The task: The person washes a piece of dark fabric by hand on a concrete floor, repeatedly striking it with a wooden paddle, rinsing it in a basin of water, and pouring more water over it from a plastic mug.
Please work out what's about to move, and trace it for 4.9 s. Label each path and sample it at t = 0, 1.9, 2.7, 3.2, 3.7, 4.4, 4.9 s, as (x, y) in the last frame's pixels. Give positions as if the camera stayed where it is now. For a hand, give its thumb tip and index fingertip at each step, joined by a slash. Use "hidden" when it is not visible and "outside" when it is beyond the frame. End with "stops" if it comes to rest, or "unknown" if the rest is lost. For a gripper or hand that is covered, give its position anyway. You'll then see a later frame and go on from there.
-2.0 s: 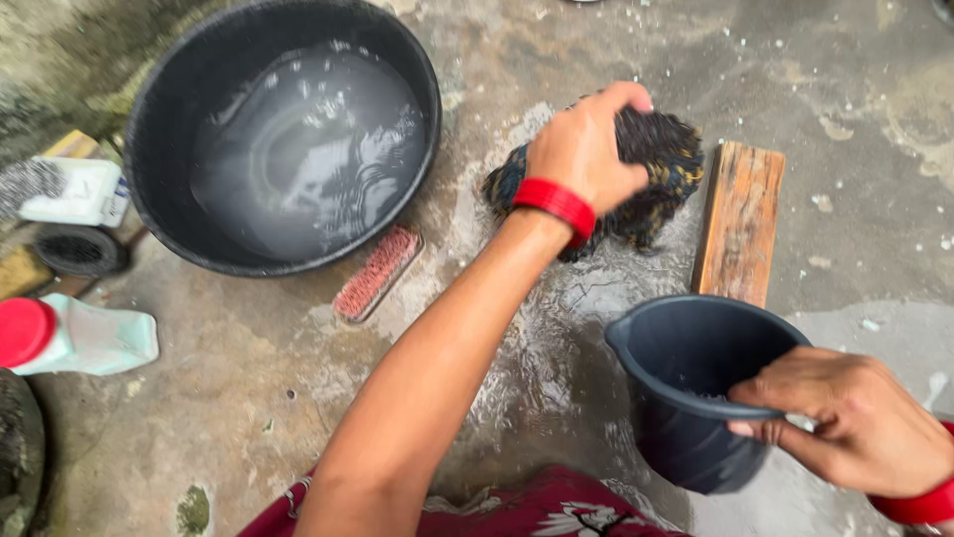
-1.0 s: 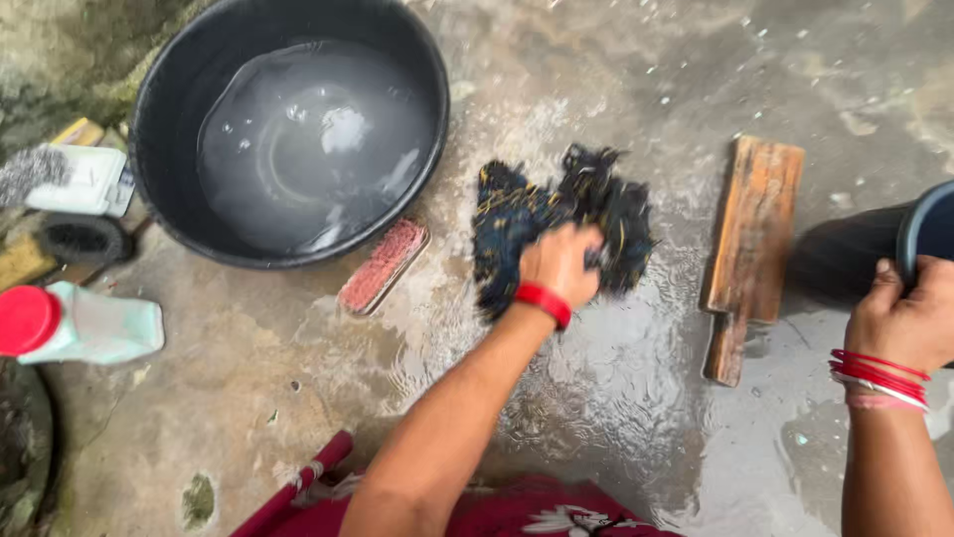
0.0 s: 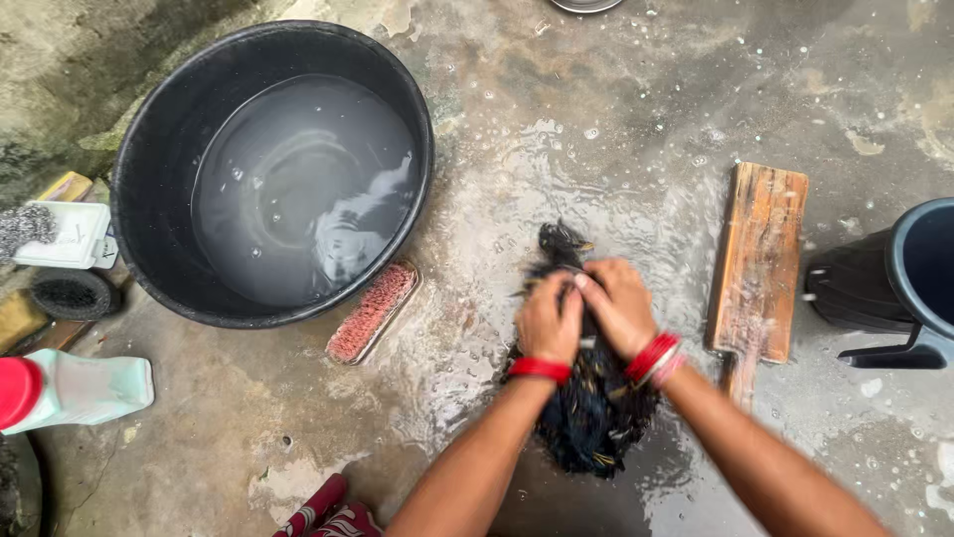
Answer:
dark fabric with yellow pattern: (586, 365) (681, 213) (574, 335) (494, 307) (598, 308) (593, 340) (534, 297)
dark plastic mug: (891, 277) (891, 277) (881, 277) (581, 336) (234, 270) (415, 216) (661, 435)
left hand: (580, 299)/(568, 284) (555, 237)/(588, 205) (481, 292)/(490, 292) (543, 327)/(539, 308) (577, 365)/(568, 322) (586, 369)/(571, 314) (586, 420)/(566, 357)

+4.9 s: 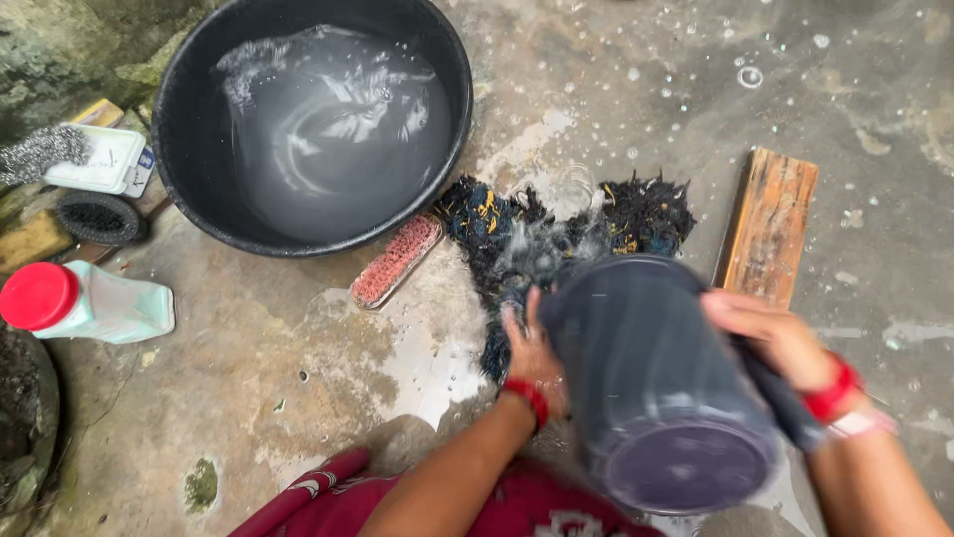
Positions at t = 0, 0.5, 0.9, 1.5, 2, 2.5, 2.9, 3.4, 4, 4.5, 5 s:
dark fabric with yellow pattern: (549, 251) (587, 251) (578, 274) (586, 358) (586, 389) (585, 388) (664, 252) (588, 348) (589, 359) (602, 310) (592, 210)
dark plastic mug: (656, 385) (849, 288) (879, 305) stops
wooden washing paddle: (766, 246) (766, 246) (766, 246) (766, 246) (766, 246) (766, 246) (766, 246) (766, 246) (766, 246) (787, 242) outside
left hand: (585, 370)/(573, 311) (616, 321)/(628, 282) (579, 278)/(573, 256) (583, 279)/(578, 287) (580, 339)/(580, 315) (541, 252)/(536, 262) (590, 209)/(599, 220) (618, 273)/(609, 275) (587, 254)/(577, 250) (598, 198)/(575, 186) (600, 309)/(595, 279)
right hand: (726, 306)/(699, 305) (802, 298)/(873, 285) (591, 273)/(609, 248) (605, 284)/(597, 279) (591, 325)/(596, 311) (607, 314)/(614, 307) (723, 285)/(731, 280) (631, 276)/(625, 280) (596, 252)/(599, 247) (711, 360)/(793, 344) (934, 233)/(924, 238)

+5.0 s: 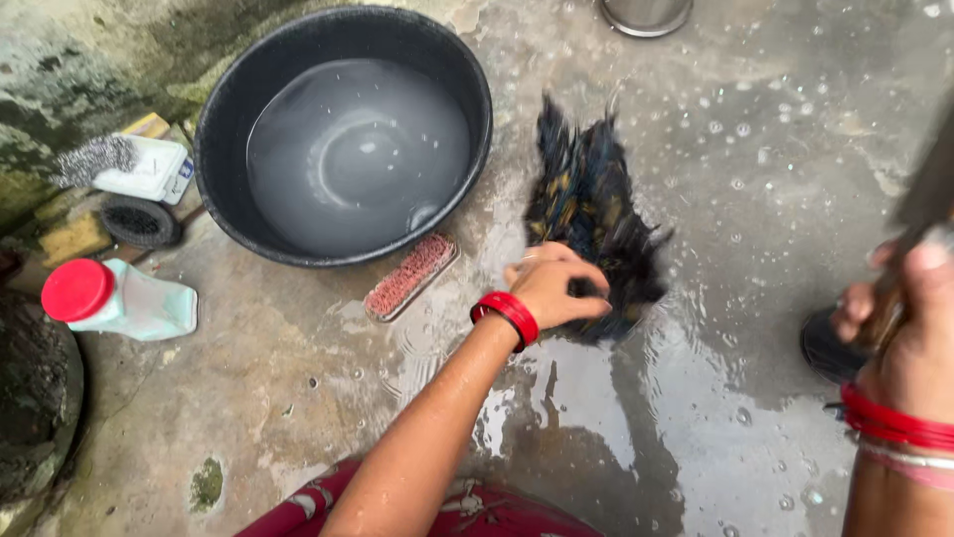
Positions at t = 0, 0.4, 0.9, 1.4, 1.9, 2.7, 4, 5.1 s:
dark fabric with yellow pattern: (593, 224) (569, 257) (569, 257) (569, 257) (569, 257) (617, 272) (639, 242) (611, 262)
wooden washing paddle: (924, 201) (623, 255) (591, 243) (625, 243) (624, 240) (668, 271) (950, 136) (715, 240)
left hand: (598, 318)/(595, 291) (560, 348)/(532, 284) (565, 343)/(534, 278) (568, 340)/(538, 274) (580, 314)/(519, 258) (596, 307)/(579, 282) (633, 319)/(578, 251) (611, 354)/(574, 289)
right hand: (905, 258)/(899, 264) (652, 348)/(688, 310) (624, 341)/(673, 289) (648, 344)/(696, 296) (635, 346)/(696, 295) (666, 380)/(730, 331) (748, 316)/(877, 291) (680, 358)/(755, 305)

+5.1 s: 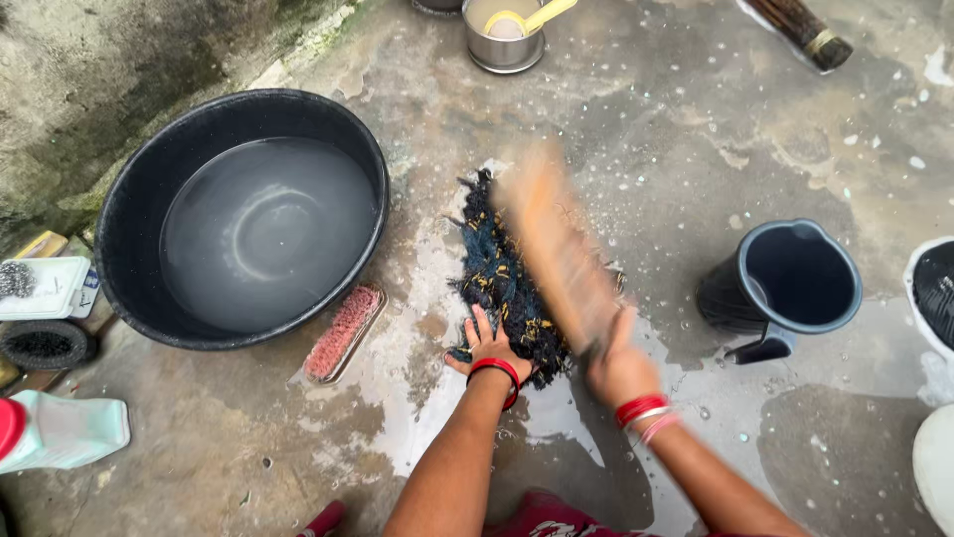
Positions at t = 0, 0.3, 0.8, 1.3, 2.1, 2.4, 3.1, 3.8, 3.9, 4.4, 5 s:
dark fabric with yellow pattern: (522, 283) (537, 270) (542, 272) (534, 278) (537, 268) (540, 260) (514, 306) (527, 279) (527, 279) (538, 183) (570, 273)
wooden washing paddle: (559, 254) (703, 117) (729, 114) (620, 147) (656, 170) (615, 192) (557, 231) (734, 107) (724, 127) (778, 71) (713, 96)
left hand: (543, 367)/(500, 315) (540, 364)/(501, 311) (536, 364)/(503, 312) (535, 366)/(502, 313) (545, 355)/(472, 308) (533, 255)/(514, 232) (543, 357)/(470, 307) (495, 335)/(455, 292) (486, 327)/(444, 288) (565, 232)/(546, 185) (537, 344)/(520, 298)
right hand: (598, 356)/(645, 294) (672, 263)/(717, 215) (685, 272)/(735, 214) (634, 296)/(666, 245) (644, 317)/(712, 258) (651, 317)/(657, 279) (611, 347)/(621, 298) (663, 249)/(721, 188) (629, 260)/(706, 207) (731, 178)/(742, 178) (686, 268)/(740, 199)

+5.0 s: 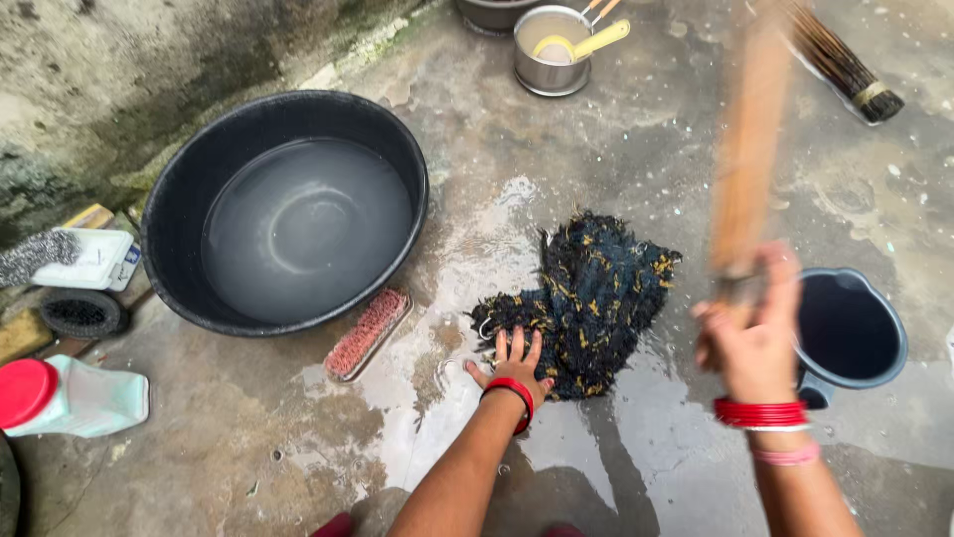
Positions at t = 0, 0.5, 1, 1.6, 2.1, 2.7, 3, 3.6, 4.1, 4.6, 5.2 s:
dark fabric with yellow pattern: (589, 306) (578, 307) (574, 312) (573, 305) (613, 229) (586, 302) (569, 311) (578, 298) (571, 299) (588, 204) (596, 313)
wooden washing paddle: (750, 149) (677, 183) (638, 260) (655, 252) (902, 326) (816, 161) (606, 308) (661, 256) (620, 289) (876, 171) (752, 163)
left hand: (551, 374)/(537, 326) (550, 382)/(538, 333) (548, 388)/(536, 337) (596, 402)/(545, 339) (607, 316)/(642, 304) (517, 337)/(544, 285) (507, 345)/(532, 283) (508, 344)/(531, 285) (567, 349)/(499, 305) (615, 276)/(581, 194) (564, 374)/(525, 323)
right hand: (711, 314)/(770, 250) (668, 354)/(706, 290) (649, 378)/(681, 319) (668, 369)/(684, 321) (891, 285)/(881, 305) (732, 334)/(816, 271) (642, 416)/(662, 352) (690, 382)/(710, 317) (650, 409)/(675, 348) (802, 302)/(869, 247) (722, 336)/(779, 263)

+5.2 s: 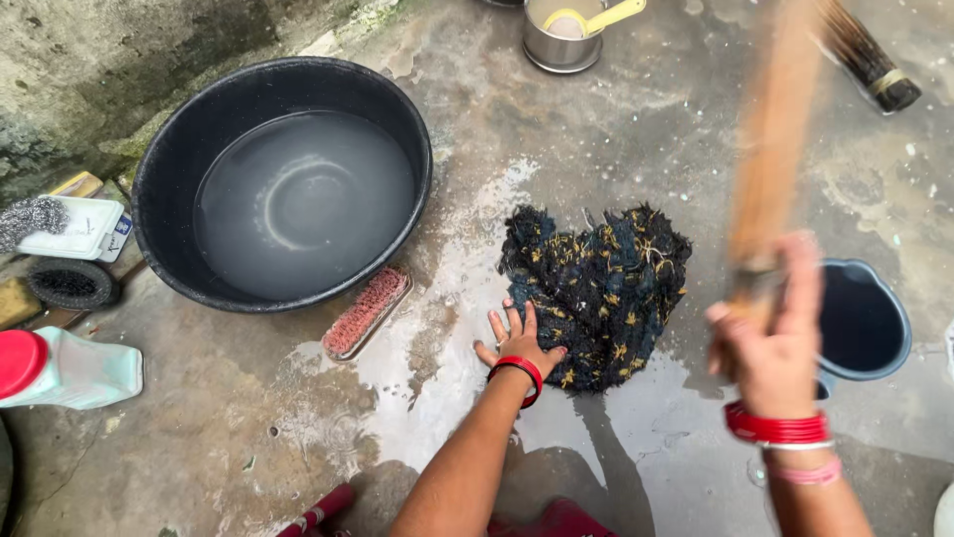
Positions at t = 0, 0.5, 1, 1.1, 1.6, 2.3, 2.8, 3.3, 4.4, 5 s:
dark fabric with yellow pattern: (596, 295) (592, 302) (598, 308) (601, 303) (551, 335) (547, 327) (380, 102) (320, 197) (471, 319) (481, 348)
wooden washing paddle: (772, 142) (746, 159) (695, 285) (720, 282) (680, 304) stops
large black basin: (282, 183) (282, 183) (282, 183) (282, 183) (282, 183) (282, 183) (282, 183) (283, 180) (434, 304) (434, 304)
pink scrub brush: (367, 312) (367, 312) (367, 312) (367, 312) (305, 363) (250, 408) (251, 384) stops
left hand: (562, 355)/(525, 303) (557, 351)/(522, 304) (586, 370)/(576, 318) (577, 362)/(568, 320) (427, 284)/(421, 290) (368, 371)/(359, 337) (359, 187)/(331, 148) (331, 274)/(325, 271) (412, 296)/(403, 287) (434, 278)/(410, 249)
right hand: (726, 321)/(790, 248) (710, 341)/(785, 278) (677, 395)/(721, 357) (683, 377)/(741, 340) (576, 352)/(586, 338) (559, 337)/(566, 308) outside (395, 281)/(380, 257) (486, 298)/(497, 291) (458, 292)/(449, 257)

